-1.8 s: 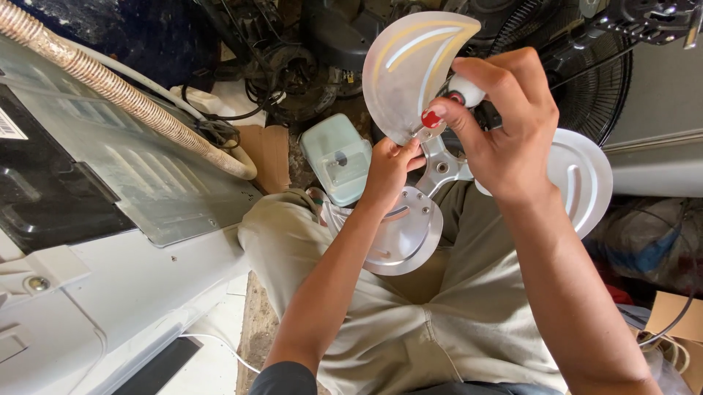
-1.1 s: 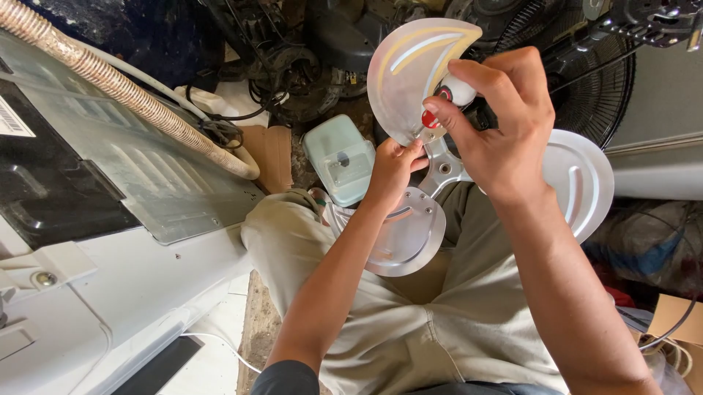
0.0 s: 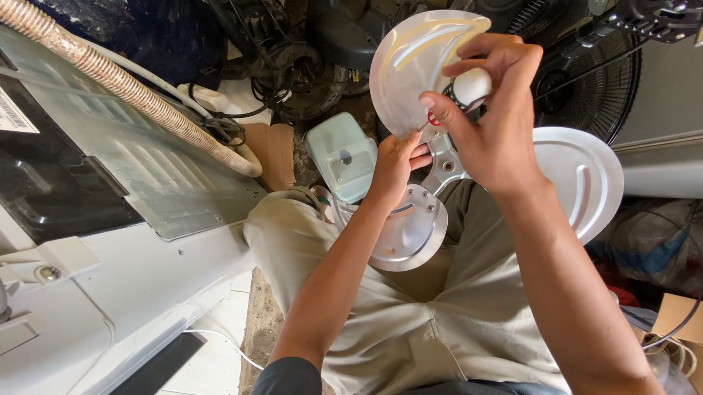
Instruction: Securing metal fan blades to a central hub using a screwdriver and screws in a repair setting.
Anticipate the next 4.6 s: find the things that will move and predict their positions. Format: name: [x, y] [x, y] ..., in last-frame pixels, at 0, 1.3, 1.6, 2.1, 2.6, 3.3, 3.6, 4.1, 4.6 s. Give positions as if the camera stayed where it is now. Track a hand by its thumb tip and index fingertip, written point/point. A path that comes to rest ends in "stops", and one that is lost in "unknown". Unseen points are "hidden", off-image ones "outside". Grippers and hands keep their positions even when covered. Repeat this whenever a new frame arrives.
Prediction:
three-blade metal fan propeller: [448, 166] [448, 165] [446, 167] [446, 172] [451, 173] [445, 179] stops
stars-and-stripes screwdriver: [453, 99] [443, 107] [451, 99] [445, 105] [469, 107] [495, 126] [484, 124] [480, 120] [478, 114]
left hand: [417, 132]/[425, 128] [417, 133]/[427, 127] [417, 136]/[428, 126] [422, 140]/[434, 133] [434, 142]/[440, 129] [443, 142]/[437, 133] stops
right hand: [427, 98]/[483, 71] [467, 110]/[481, 65] [432, 104]/[478, 64] [454, 96]/[454, 70] [478, 109]/[494, 72] [505, 134]/[519, 103] [485, 132]/[495, 101] [486, 125]/[500, 97] [481, 120]/[497, 86]

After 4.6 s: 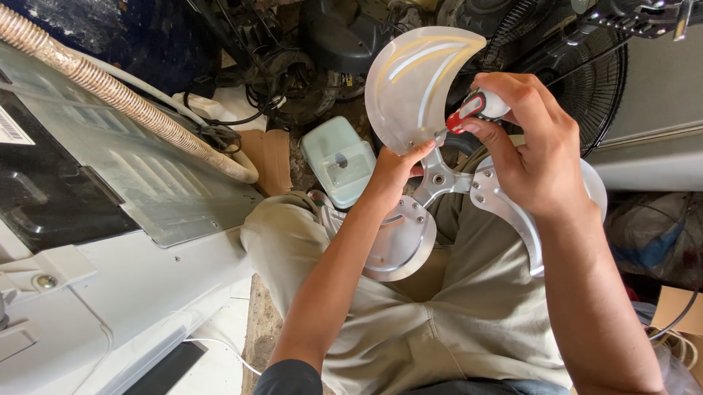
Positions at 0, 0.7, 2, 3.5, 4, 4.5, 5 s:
stars-and-stripes screwdriver: [466, 112] [485, 102] [466, 106] [463, 99] [473, 103] [485, 91] [461, 101]
left hand: [433, 142]/[432, 135] [434, 142]/[435, 141] [433, 150]/[426, 153] [437, 153]/[440, 153] [436, 152]/[431, 151] [437, 151]/[427, 149] [435, 152]/[424, 150]
right hand: [469, 118]/[483, 84] [494, 98]/[514, 60] [492, 105]/[468, 63] [477, 80]/[471, 50] [489, 96]/[479, 56] [470, 89]/[487, 52] [468, 86]/[469, 53]

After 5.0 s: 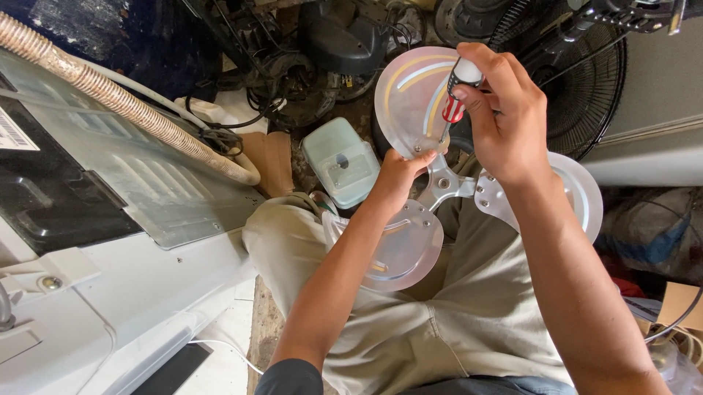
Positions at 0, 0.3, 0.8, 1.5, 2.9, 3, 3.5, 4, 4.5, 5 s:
three-blade metal fan propeller: [443, 183] [443, 184] [445, 183] [460, 166] [418, 126] [415, 124] [423, 124] [415, 123] stops
stars-and-stripes screwdriver: [456, 100] [470, 94] [535, 61] [569, 150] [529, 170] [519, 172] [509, 172] [519, 173] [493, 179] [498, 149]
left hand: [433, 151]/[423, 149] [436, 152]/[441, 153] [435, 160]/[445, 153] [439, 182]/[454, 167] [447, 163]/[424, 133] [443, 164]/[419, 128] [437, 163]/[421, 116] [443, 162]/[421, 125] [441, 162]/[416, 122] [440, 162]/[415, 123]
right hand: [463, 85]/[463, 52] [490, 74]/[489, 36] [593, 34]/[603, 5] [625, 143]/[642, 105] [571, 192]/[609, 169] [561, 194]/[597, 171] [540, 189]/[574, 173] [556, 192]/[589, 177] [498, 205]/[541, 186] [539, 161]/[532, 124]

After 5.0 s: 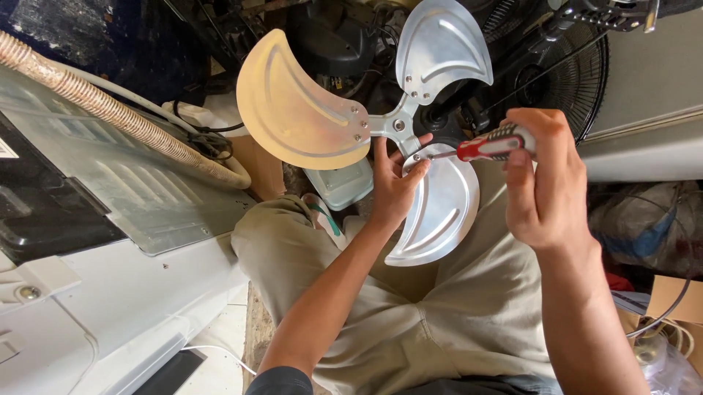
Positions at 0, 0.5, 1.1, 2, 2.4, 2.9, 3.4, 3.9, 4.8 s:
three-blade metal fan propeller: [398, 125] [394, 123] [398, 126] [392, 127] [390, 124] [381, 119] [371, 114] [393, 117] [419, 117]
stars-and-stripes screwdriver: [481, 147] [476, 151] [473, 133] [469, 141] [470, 139] [454, 125] [454, 118] [479, 129] [493, 95]
left hand: [427, 161]/[402, 123] [424, 160]/[399, 127] [424, 162]/[399, 124] [425, 161]/[389, 124] [421, 161]/[387, 126] [411, 154]/[377, 122] [400, 147]/[372, 115] [421, 154]/[397, 118] [427, 153]/[429, 122]
right hand: [520, 158]/[513, 122] [513, 165]/[490, 130] [465, 138]/[493, 104] [514, 136]/[478, 105] [494, 119]/[503, 90] [461, 108]/[496, 95] [471, 106]/[487, 83] [491, 112]/[500, 89] [516, 57]/[517, 27]

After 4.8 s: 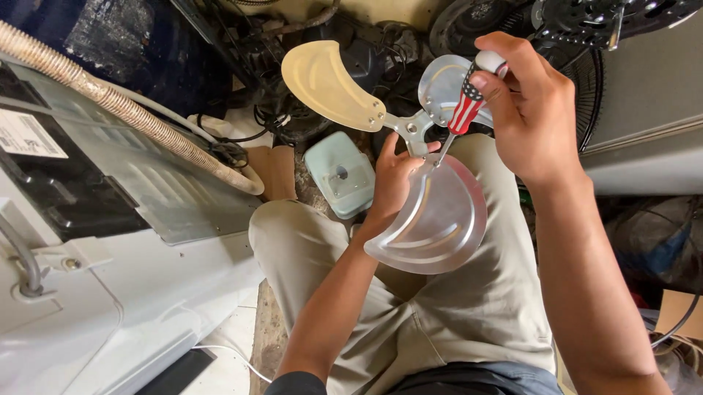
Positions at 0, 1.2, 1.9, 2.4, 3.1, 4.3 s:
three-blade metal fan propeller: [412, 127] [401, 126] [401, 126] [394, 123] stops
stars-and-stripes screwdriver: [467, 106] [452, 105] [435, 110] [437, 110] [430, 109] [437, 118]
left hand: [419, 160]/[421, 132] [403, 154]/[399, 161] [407, 153]/[412, 134] [404, 152]/[399, 133] [409, 155]/[408, 127] [403, 155]/[403, 126]
right hand: [485, 73]/[484, 48] [480, 79]/[484, 53] [433, 80]/[438, 45] [450, 79]/[452, 67] [440, 89]/[425, 67] [423, 86]/[472, 75]

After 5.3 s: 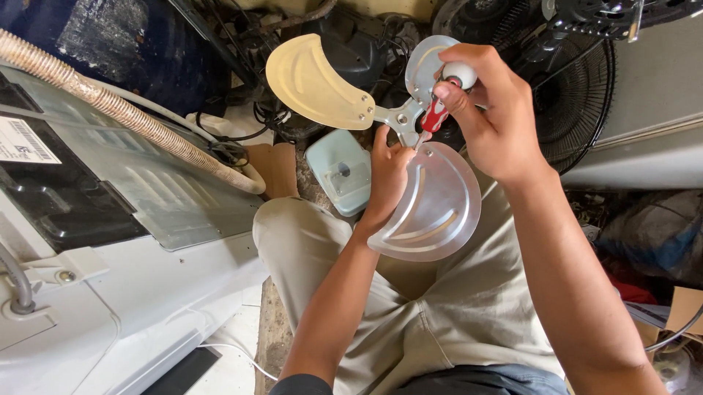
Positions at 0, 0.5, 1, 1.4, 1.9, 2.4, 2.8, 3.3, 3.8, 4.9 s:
three-blade metal fan propeller: [402, 118] [403, 118] [402, 113] [393, 115] [392, 112] [390, 110] [389, 109] stops
stars-and-stripes screwdriver: [437, 110] [433, 110] [476, 68] [444, 112] [434, 114] [431, 124] [434, 104] [475, 102] [479, 101] [447, 116]
left hand: [411, 154]/[411, 127] [413, 151]/[412, 124] [408, 146]/[411, 125] [400, 151]/[396, 136] [401, 157]/[398, 135] [396, 159]/[395, 121] [393, 155]/[380, 113] [397, 152]/[390, 102] [393, 147]/[382, 102] [393, 156]/[397, 106]
right hand: [440, 85]/[444, 64] [439, 85]/[451, 61] [500, 41]/[518, 9] [464, 105]/[482, 64] [435, 100]/[451, 59] [430, 86]/[474, 77] [447, 81]/[461, 52] [482, 60]/[507, 41] [489, 62]/[535, 83] [463, 118]/[469, 87]

